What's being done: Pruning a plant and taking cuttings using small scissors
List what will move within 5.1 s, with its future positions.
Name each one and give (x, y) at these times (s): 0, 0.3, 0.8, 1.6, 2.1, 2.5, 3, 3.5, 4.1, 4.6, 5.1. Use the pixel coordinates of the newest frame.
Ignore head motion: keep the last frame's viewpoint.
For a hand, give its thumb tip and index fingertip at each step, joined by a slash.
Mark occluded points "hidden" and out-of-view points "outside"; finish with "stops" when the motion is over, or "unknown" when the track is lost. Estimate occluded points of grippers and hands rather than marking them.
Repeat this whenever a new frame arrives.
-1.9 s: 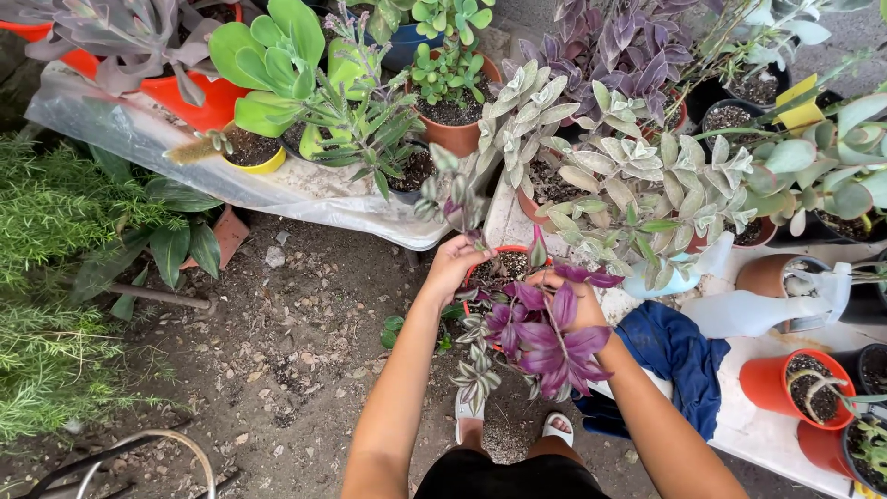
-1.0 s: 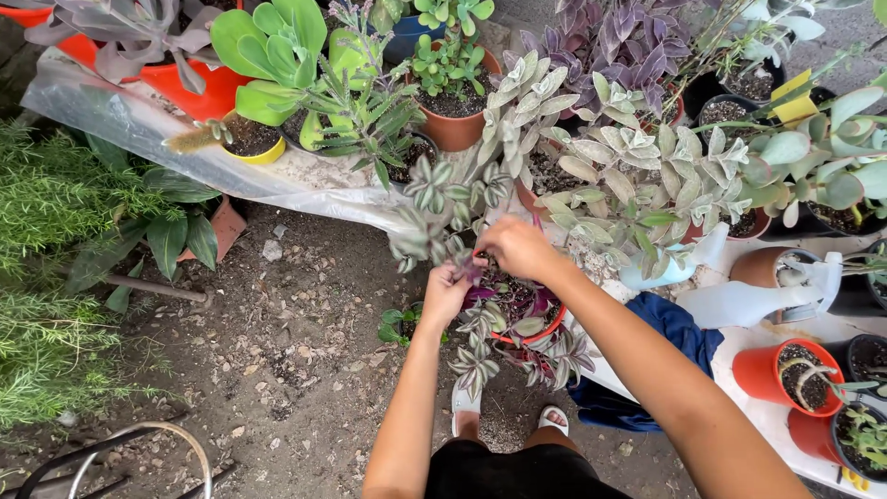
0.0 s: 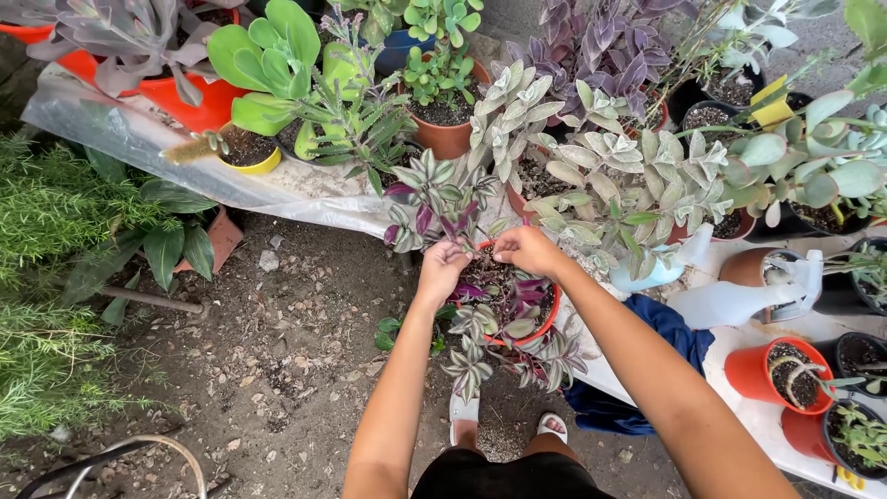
purple and green striped tradescantia cutting: (432, 215) (446, 200) (428, 205) (322, 232) (210, 359) (198, 394) (191, 434) (238, 395) (256, 387) (215, 436) (236, 432)
left hand: (473, 254)/(473, 244) (479, 251)/(479, 241) (477, 245)/(479, 236) (398, 251)/(397, 238) (318, 371)/(307, 348) (288, 422)/(278, 395) (292, 443)/(281, 416) (340, 453)/(292, 407) (356, 449)/(319, 408) (297, 447)/(296, 431) (319, 439)/(311, 425)
right hand: (494, 261)/(493, 256) (493, 264)/(479, 244) (499, 259)/(495, 258) (482, 324)/(475, 326) (346, 405)/(344, 384) (338, 403)/(336, 403) (321, 454)/(301, 429) (329, 408)/(318, 399) (326, 429)/(324, 436) (326, 422)/(339, 429) (328, 447)/(317, 438)

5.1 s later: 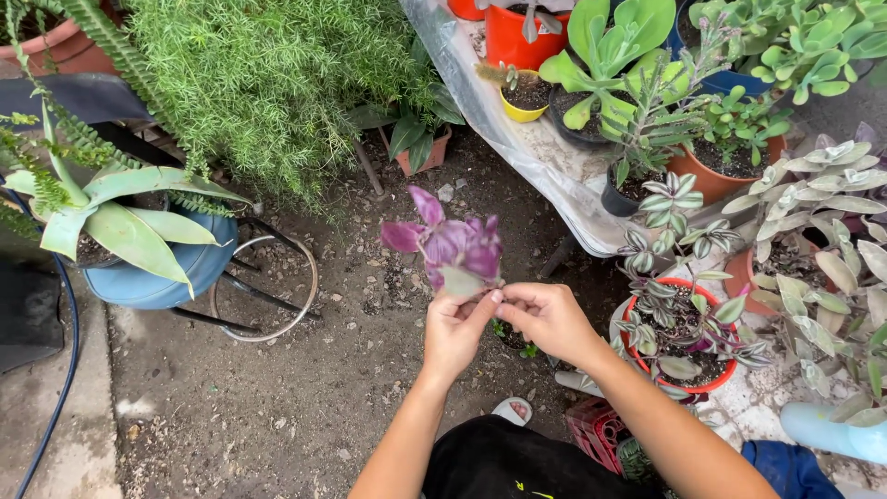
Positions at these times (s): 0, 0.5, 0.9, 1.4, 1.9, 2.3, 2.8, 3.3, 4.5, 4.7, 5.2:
purple and green striped tradescantia cutting: (455, 249) (469, 225) (488, 225) (519, 211) (538, 217) (532, 230) (515, 245) (500, 254) (519, 241) (520, 238) (539, 245)
left hand: (499, 297)/(501, 284) (503, 281)/(499, 268) (514, 282)/(519, 280) (517, 300)/(514, 279) (524, 293)/(529, 292) (480, 282)/(452, 258) (487, 265)/(485, 237) (486, 268)/(487, 253) (530, 287)/(533, 279) (518, 285)/(527, 281) (526, 297)/(531, 300)
right hand: (499, 308)/(493, 298) (515, 301)/(494, 284) (528, 292)/(515, 284) (538, 280)/(528, 274) (533, 280)/(524, 279) (526, 290)/(522, 289) (524, 307)/(517, 300) (535, 299)/(522, 295) (531, 302)/(529, 298) (543, 301)/(541, 291) (579, 279)/(576, 270)

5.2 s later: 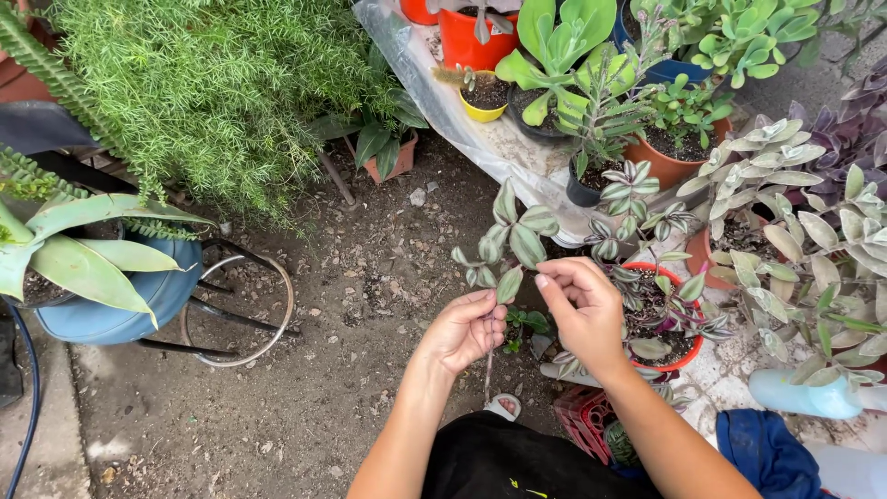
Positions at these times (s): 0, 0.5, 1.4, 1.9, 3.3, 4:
purple and green striped tradescantia cutting: (504, 244) (585, 320) outside (862, 435) outside (865, 445)
left hand: (496, 296)/(502, 299) (542, 341)/(551, 343) (643, 301)/(644, 301) (652, 355)/(674, 351) (629, 332)/(633, 327) (632, 335)/(627, 326)
right hand: (543, 275)/(539, 266) (558, 353)/(564, 315) (816, 409)/(849, 416) (807, 406)/(841, 419) (825, 418)/(810, 406) (788, 381)/(795, 380)

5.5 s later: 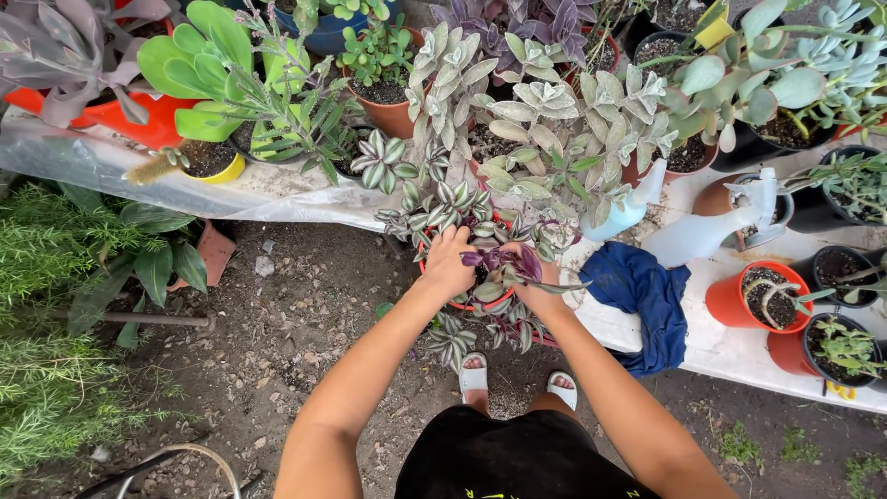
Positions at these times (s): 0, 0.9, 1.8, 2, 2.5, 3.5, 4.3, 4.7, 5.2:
purple and green striped tradescantia cutting: (524, 263) (557, 260) (573, 263) (573, 263) (582, 267) (574, 269) stops
left hand: (468, 273)/(468, 262) (473, 276)/(474, 261) (473, 280)/(469, 273) (474, 280)/(474, 271) (470, 274)/(475, 263) (471, 287)/(471, 285) (484, 286)/(480, 293) (475, 283)/(468, 287) (473, 285)/(468, 299)
right hand: (508, 274)/(507, 248) (522, 257)/(527, 250) (535, 277)/(549, 267) (523, 302)/(524, 307) (523, 257)/(523, 259) (533, 268)/(525, 270) (520, 266)/(516, 259) (521, 270)/(514, 261) (515, 258)/(516, 257)

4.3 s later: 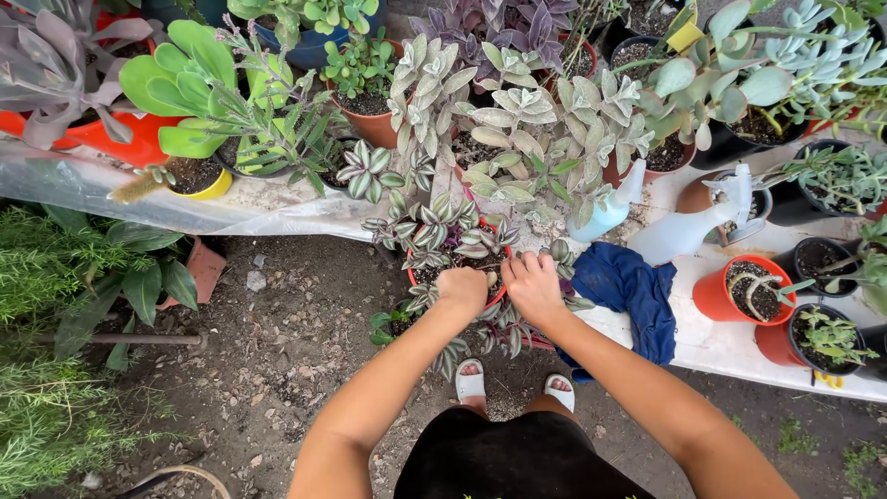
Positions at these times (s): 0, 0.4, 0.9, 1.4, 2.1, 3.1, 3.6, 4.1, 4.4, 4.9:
left hand: (475, 291)/(472, 297) (466, 288)/(459, 292) (465, 289)/(460, 304) (481, 265)/(483, 265) (481, 253)/(484, 264) (484, 257)/(487, 266) (446, 269)/(447, 268) (468, 286)/(465, 274) (474, 285)/(466, 272) (478, 292)/(472, 285)
right hand: (509, 268)/(505, 262) (511, 272)/(503, 264) (505, 261)/(506, 260) (508, 264)/(509, 266) (498, 261)/(500, 263) (522, 279)/(512, 277) (496, 274)/(488, 270) (498, 267)/(482, 259) (486, 276)/(472, 269) (480, 266)/(465, 262)

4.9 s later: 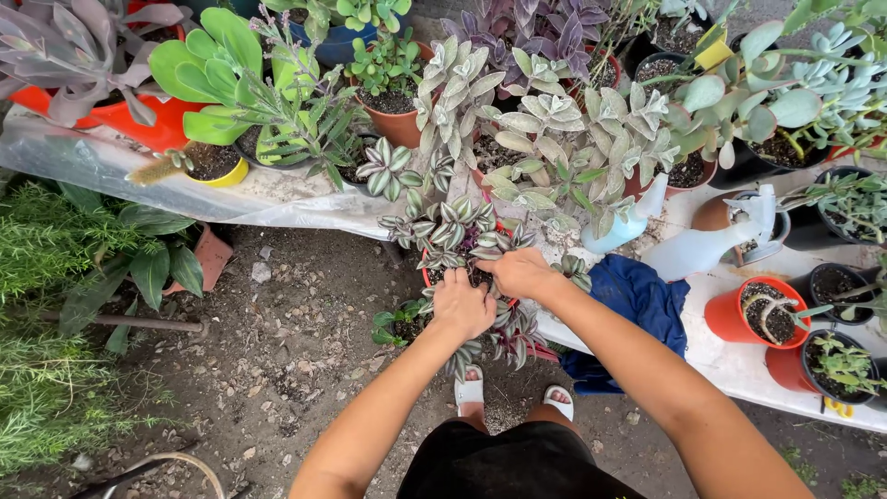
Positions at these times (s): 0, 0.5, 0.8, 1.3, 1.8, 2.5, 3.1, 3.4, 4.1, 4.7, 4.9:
purple and green striped tradescantia cutting: (568, 272) (570, 272) (569, 272) (565, 270) (564, 274) (563, 280) (562, 283) (562, 283) (562, 283) (568, 294) (563, 292)
left hand: (491, 299)/(484, 291) (498, 292)/(479, 285) (494, 301)/(481, 292) (459, 293)/(457, 288) (456, 304)/(456, 299) (496, 303)/(486, 292) (450, 303)/(450, 297) (459, 299)/(460, 296) (471, 281)/(467, 279) (505, 257)/(507, 249) (492, 251)/(493, 244)
right hand: (495, 273)/(479, 268) (503, 276)/(492, 271) (498, 287)/(486, 284) (497, 281)/(490, 279) (509, 274)/(509, 275) (514, 266)/(511, 272) (490, 285)/(481, 275) (505, 269)/(487, 269) (513, 258)/(516, 251) (522, 265)/(519, 258) (546, 258)/(542, 255)

